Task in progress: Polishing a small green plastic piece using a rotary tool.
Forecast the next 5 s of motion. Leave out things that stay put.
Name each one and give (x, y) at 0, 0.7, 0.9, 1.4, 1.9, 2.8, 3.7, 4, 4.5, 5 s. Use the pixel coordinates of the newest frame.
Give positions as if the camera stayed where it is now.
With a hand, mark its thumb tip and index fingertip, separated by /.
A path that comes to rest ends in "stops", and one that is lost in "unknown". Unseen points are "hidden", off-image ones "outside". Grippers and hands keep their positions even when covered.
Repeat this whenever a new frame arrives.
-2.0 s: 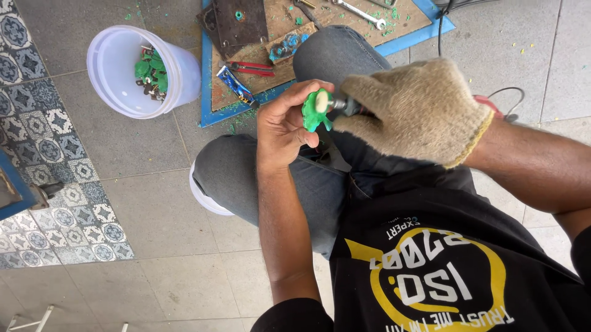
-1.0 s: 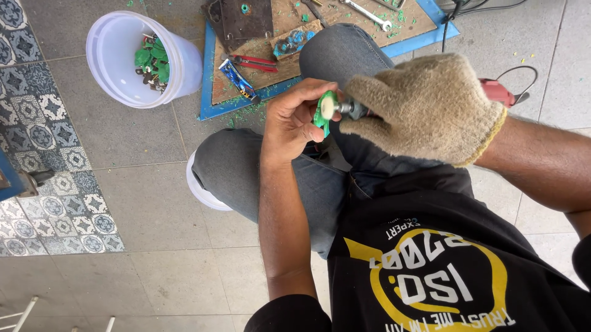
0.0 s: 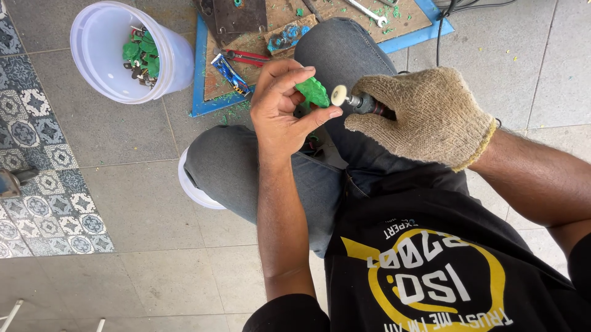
small green plastic piece: (314, 92) (314, 94) (312, 92) (316, 96) (315, 94) (317, 103) (325, 105) (325, 105) (329, 109) (325, 99)
rotary tool with polishing wheel: (370, 104) (370, 104) (370, 104) (369, 104) (372, 107) (376, 121) (375, 129) (377, 124) (379, 115) (381, 107)
left hand: (339, 110)/(313, 72) (333, 113)/(310, 70) (331, 112)/(307, 69) (333, 115)/(314, 72) (333, 114)/(314, 72) (320, 109)/(318, 77) (329, 112)/(328, 83) (328, 113)/(327, 84) (334, 119)/(332, 90) (335, 107)/(328, 83)
right hand: (350, 129)/(360, 95) (348, 132)/(356, 94) (351, 132)/(356, 93) (349, 130)/(356, 92) (355, 134)/(361, 97) (357, 146)/(357, 107) (360, 152)/(355, 116) (357, 148)/(356, 109) (357, 144)/(358, 105) (359, 134)/(365, 97)

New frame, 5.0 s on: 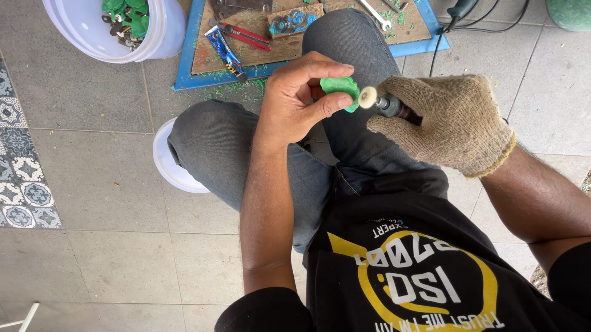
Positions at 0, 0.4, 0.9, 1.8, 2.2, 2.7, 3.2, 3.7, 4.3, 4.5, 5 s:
left hand: (349, 99)/(349, 72) (350, 106)/(348, 68) (350, 103)/(346, 72) (352, 102)/(352, 72) (354, 102)/(353, 73) (348, 94)/(345, 67) (347, 92)/(347, 67) (349, 92)/(351, 69) (349, 90)/(353, 76) (347, 90)/(351, 81) (349, 92)/(351, 84)

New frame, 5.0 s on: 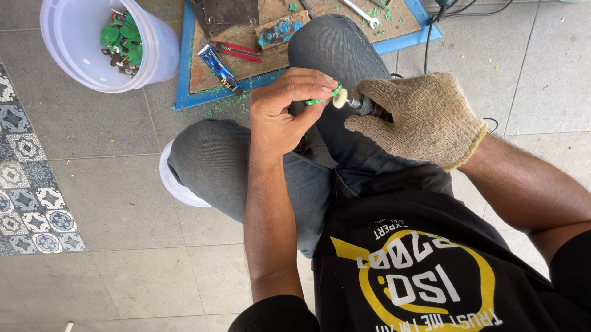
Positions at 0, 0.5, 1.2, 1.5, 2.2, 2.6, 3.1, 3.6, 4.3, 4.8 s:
small green plastic piece: (328, 94) (325, 95) (324, 87) (321, 88) (324, 90) (324, 90) (320, 81) (322, 81) (323, 78) (322, 71)
rotary tool with polishing wheel: (370, 107) (368, 108) (376, 102) (371, 99) (367, 102) (369, 101) (373, 96) (369, 91) (372, 93) (367, 90)
left hand: (328, 98)/(327, 91) (328, 98)/(327, 90) (328, 94)/(322, 72) (328, 95)/(324, 74) (328, 94)/(326, 79) (330, 93)/(327, 78) (325, 89)/(315, 61) (326, 88)/(318, 60) (326, 87)/(318, 59) (325, 89)/(315, 49)
right hand: (349, 129)/(360, 94) (347, 132)/(357, 96) (354, 125)/(366, 95) (349, 123)/(362, 90) (344, 125)/(358, 94) (345, 126)/(359, 89) (351, 120)/(364, 85) (346, 112)/(364, 85) stops

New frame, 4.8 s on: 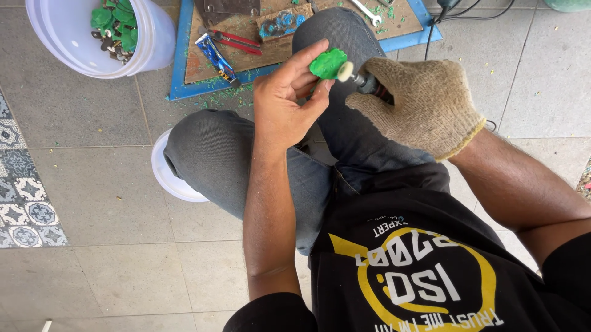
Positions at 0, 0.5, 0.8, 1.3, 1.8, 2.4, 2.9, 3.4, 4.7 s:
rotary tool with polishing wheel: (372, 85) (364, 83) (360, 83) (364, 86) (359, 81) (371, 73) (371, 73) (374, 78) (388, 89)
right hand: (351, 107)/(367, 77) (341, 105)/(361, 79) (339, 105)/(357, 81) (345, 106)/(362, 81) (338, 102)/(353, 72) (348, 94)/(366, 63) (349, 95)/(368, 61) (351, 98)/(369, 65) (364, 113)/(374, 79)

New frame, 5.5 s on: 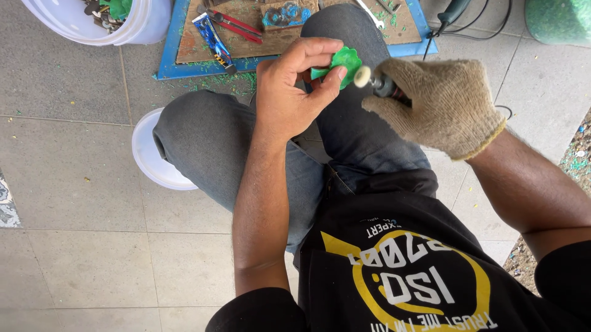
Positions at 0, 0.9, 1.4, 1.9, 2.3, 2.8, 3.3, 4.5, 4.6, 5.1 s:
rotary tool with polishing wheel: (389, 88) (377, 82) (379, 81) (378, 83) (380, 77) (381, 77) (388, 81) stops
left hand: (343, 70)/(336, 45) (342, 79)/(346, 41) (343, 80)/(348, 44) (341, 81)/(344, 40) (341, 81)/(342, 43) (340, 78)/(341, 40) (340, 76)/(334, 37) (341, 70)/(338, 33) (342, 70)/(334, 36) (342, 72)/(334, 43)
right hand: (362, 112)/(378, 82) (356, 104)/(375, 76) (357, 105)/(378, 80) (356, 102)/(377, 76) (358, 98)/(379, 74) (358, 99)/(377, 69) (362, 101)/(383, 74) (369, 104)/(385, 70) stops

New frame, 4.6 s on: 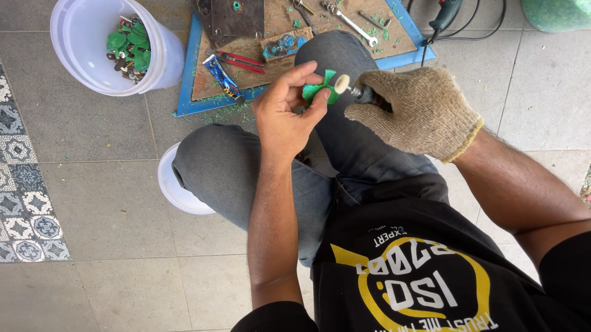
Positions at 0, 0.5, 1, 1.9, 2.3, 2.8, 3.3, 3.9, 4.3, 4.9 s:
small green plastic piece: (320, 89) (320, 92) (318, 88) (314, 87) (324, 99) (330, 115) stops
rotary tool with polishing wheel: (370, 96) (371, 96) (378, 97) (377, 98) (380, 103) (378, 123) (379, 123) (376, 122) (379, 125) (380, 126)
left hand: (325, 91)/(312, 63) (324, 93)/(312, 70) (321, 92)/(319, 73) (320, 90)/(314, 67) (324, 102)/(324, 79) (332, 118)/(332, 95) (333, 118)/(334, 96) (335, 121)/(336, 100) (334, 120)/(334, 101) (335, 122)/(335, 105)
right hand: (351, 120)/(364, 86) (351, 119)/(365, 89) (357, 120)/(369, 85) (358, 121)/(367, 85) (358, 127)/(361, 89) (361, 151)/(356, 112) (361, 151)/(354, 112) (359, 151)/(352, 112) (361, 153)/(355, 116) (363, 153)/(356, 119)

